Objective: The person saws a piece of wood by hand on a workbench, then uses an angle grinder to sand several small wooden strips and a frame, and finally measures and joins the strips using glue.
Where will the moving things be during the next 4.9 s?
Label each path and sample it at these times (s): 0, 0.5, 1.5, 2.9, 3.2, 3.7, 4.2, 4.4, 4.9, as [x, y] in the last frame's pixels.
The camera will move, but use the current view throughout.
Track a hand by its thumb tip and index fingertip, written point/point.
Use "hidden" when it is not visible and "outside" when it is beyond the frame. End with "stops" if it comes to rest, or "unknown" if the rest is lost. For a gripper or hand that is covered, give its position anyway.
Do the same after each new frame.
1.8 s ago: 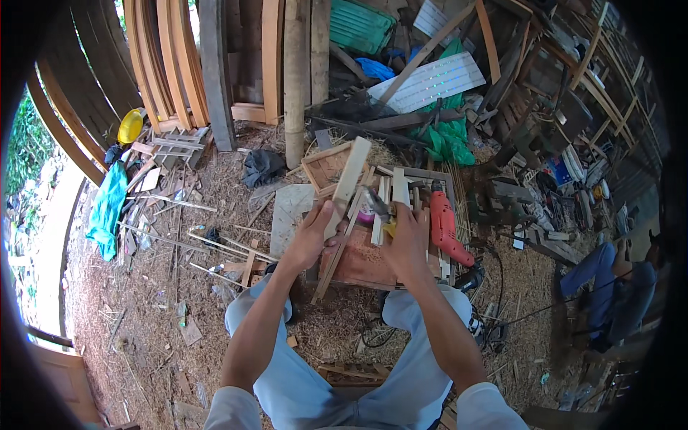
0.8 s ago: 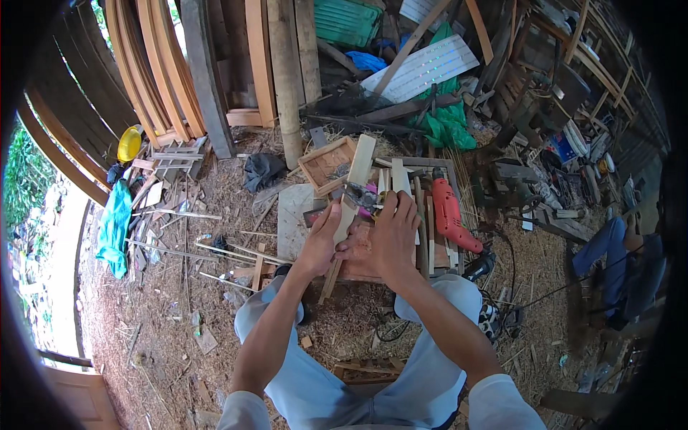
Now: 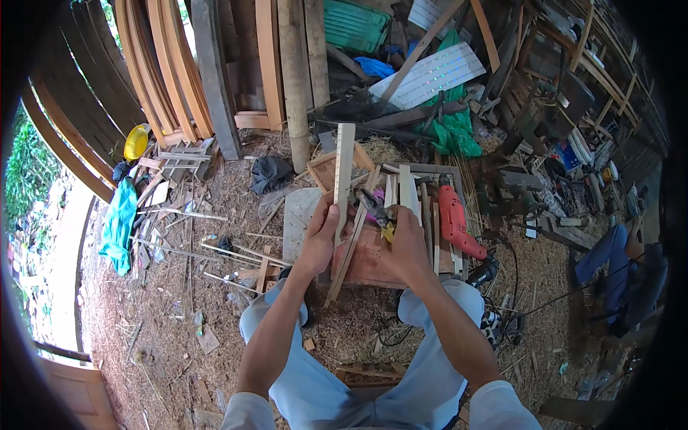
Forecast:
wide pale wooden slat: [343, 181] [362, 190] [300, 173] [352, 190] [348, 186] [344, 189] [360, 199] [359, 200] [338, 182]
pliers with yellow-green handles: [385, 224] [388, 231] [392, 248] [392, 218] [414, 203] [409, 229] [383, 211] [373, 217] [380, 219]
left hand: [333, 202]/[346, 192] [344, 210]/[345, 197] [293, 187]/[299, 191] [335, 201]/[347, 210] [330, 201]/[345, 209] [330, 202]/[343, 210] [341, 212]/[350, 220] [344, 217]/[350, 223] [331, 207]/[325, 200]
right hand: [384, 237]/[395, 208] [388, 243]/[398, 219] [371, 255]/[380, 254] [390, 224]/[387, 211] [407, 210]/[409, 181] [406, 241]/[394, 232] [382, 230]/[385, 187] [379, 232]/[380, 194] [364, 221]/[367, 216]

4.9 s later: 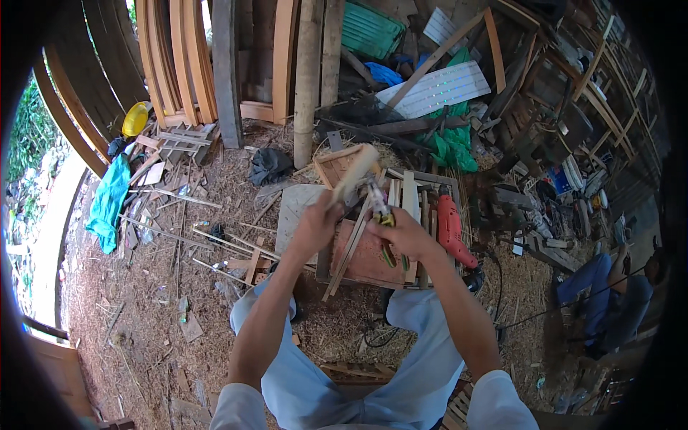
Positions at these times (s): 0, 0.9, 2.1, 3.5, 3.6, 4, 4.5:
wide pale wooden slat: [349, 181] [345, 186] [396, 194] [412, 204] stops
pliers with yellow-green handles: [386, 220] [431, 206] hidden hidden hidden hidden hidden
thin wooden strip: [354, 239] [354, 239] [354, 239] [356, 240] [356, 241] [360, 238] [374, 228]
left hand: [339, 204]/[334, 196] [344, 191]/[345, 193] [379, 205]/[378, 203] [341, 246]/[350, 227] [340, 246]/[351, 227] [341, 250]/[351, 222] [352, 247]/[356, 224]
right hand: [370, 221]/[373, 216] [418, 192]/[423, 184] [402, 206]/[400, 207] [360, 233]/[367, 216] [360, 237]/[367, 218] [358, 229]/[366, 219] [369, 221]/[372, 217]

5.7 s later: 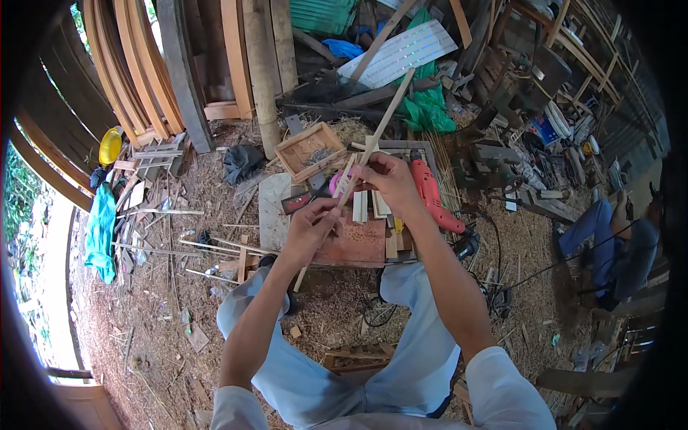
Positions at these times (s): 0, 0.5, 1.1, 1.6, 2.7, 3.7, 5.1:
thin wooden strip: [375, 140] [369, 137] [352, 139] [321, 156] [297, 143] [331, 127] [293, 166]
thin wooden strip: [325, 221] [322, 223] [321, 224] [321, 224] [321, 224] [316, 213] [290, 168]
left hand: [337, 206]/[346, 203] [333, 207]/[341, 204] [321, 197]/[332, 202] [326, 195]/[333, 193] [332, 196]/[332, 189] [314, 220]/[312, 209] [304, 193]/[302, 178]
right hand: [356, 165]/[355, 163] [349, 169]/[346, 171] [438, 215]/[443, 193] [389, 189]/[392, 178] [341, 206]/[333, 205] [352, 198]/[347, 191] [319, 226]/[319, 208]

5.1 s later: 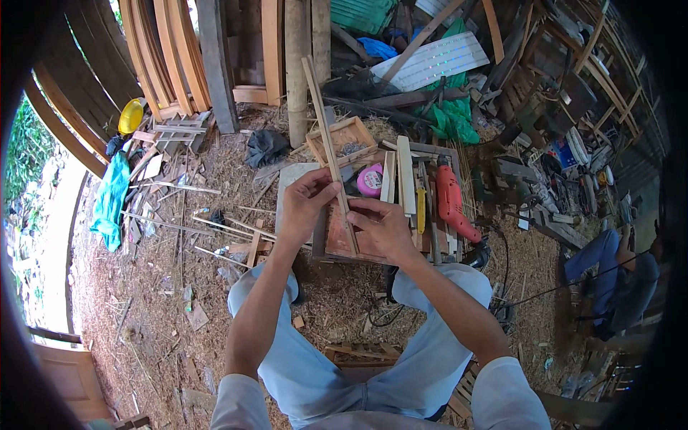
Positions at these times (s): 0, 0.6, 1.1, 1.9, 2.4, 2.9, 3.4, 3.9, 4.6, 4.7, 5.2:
thin wooden strip: [332, 153] [362, 133] [388, 133] [404, 149] [395, 148] [391, 155] [398, 155] [385, 154] [358, 154] [359, 154] [351, 150]
thin wooden strip: [326, 155] [321, 150] [323, 148] [361, 173] [345, 150] [344, 161] [357, 182] [363, 199] stops
left hand: [337, 181]/[335, 167] [332, 179]/[331, 165] [327, 178]/[327, 165] [359, 186]/[357, 179] [342, 169]/[347, 163] [344, 174]/[345, 170] [357, 192]/[351, 182] [365, 180]/[367, 178] [356, 171]/[353, 152] [357, 171]/[355, 154] [352, 167]/[354, 162]
right hand: [348, 216]/[348, 199] [368, 200]/[362, 189] [383, 195]/[381, 183] [391, 199]/[395, 192] [389, 203]/[389, 196] [388, 204]/[386, 198] [393, 203]/[393, 198] [384, 209]/[381, 201] [363, 222]/[359, 212] [363, 222]/[360, 212] [360, 227]/[360, 216]

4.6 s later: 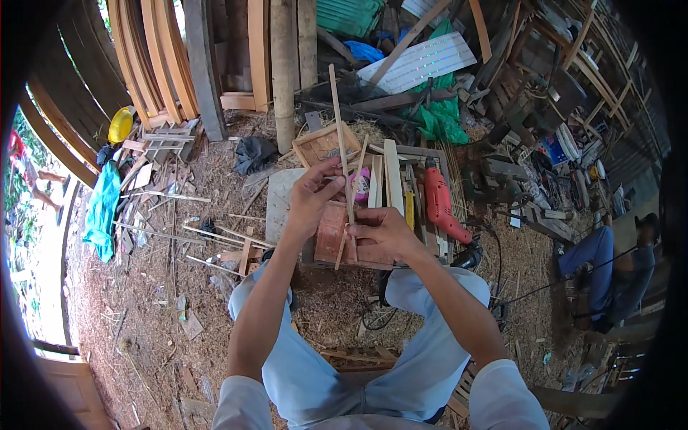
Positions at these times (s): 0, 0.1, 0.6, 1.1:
left hand: [343, 177]/[340, 158] [344, 177]/[342, 159] [338, 173]/[340, 168] [329, 169]/[338, 167]

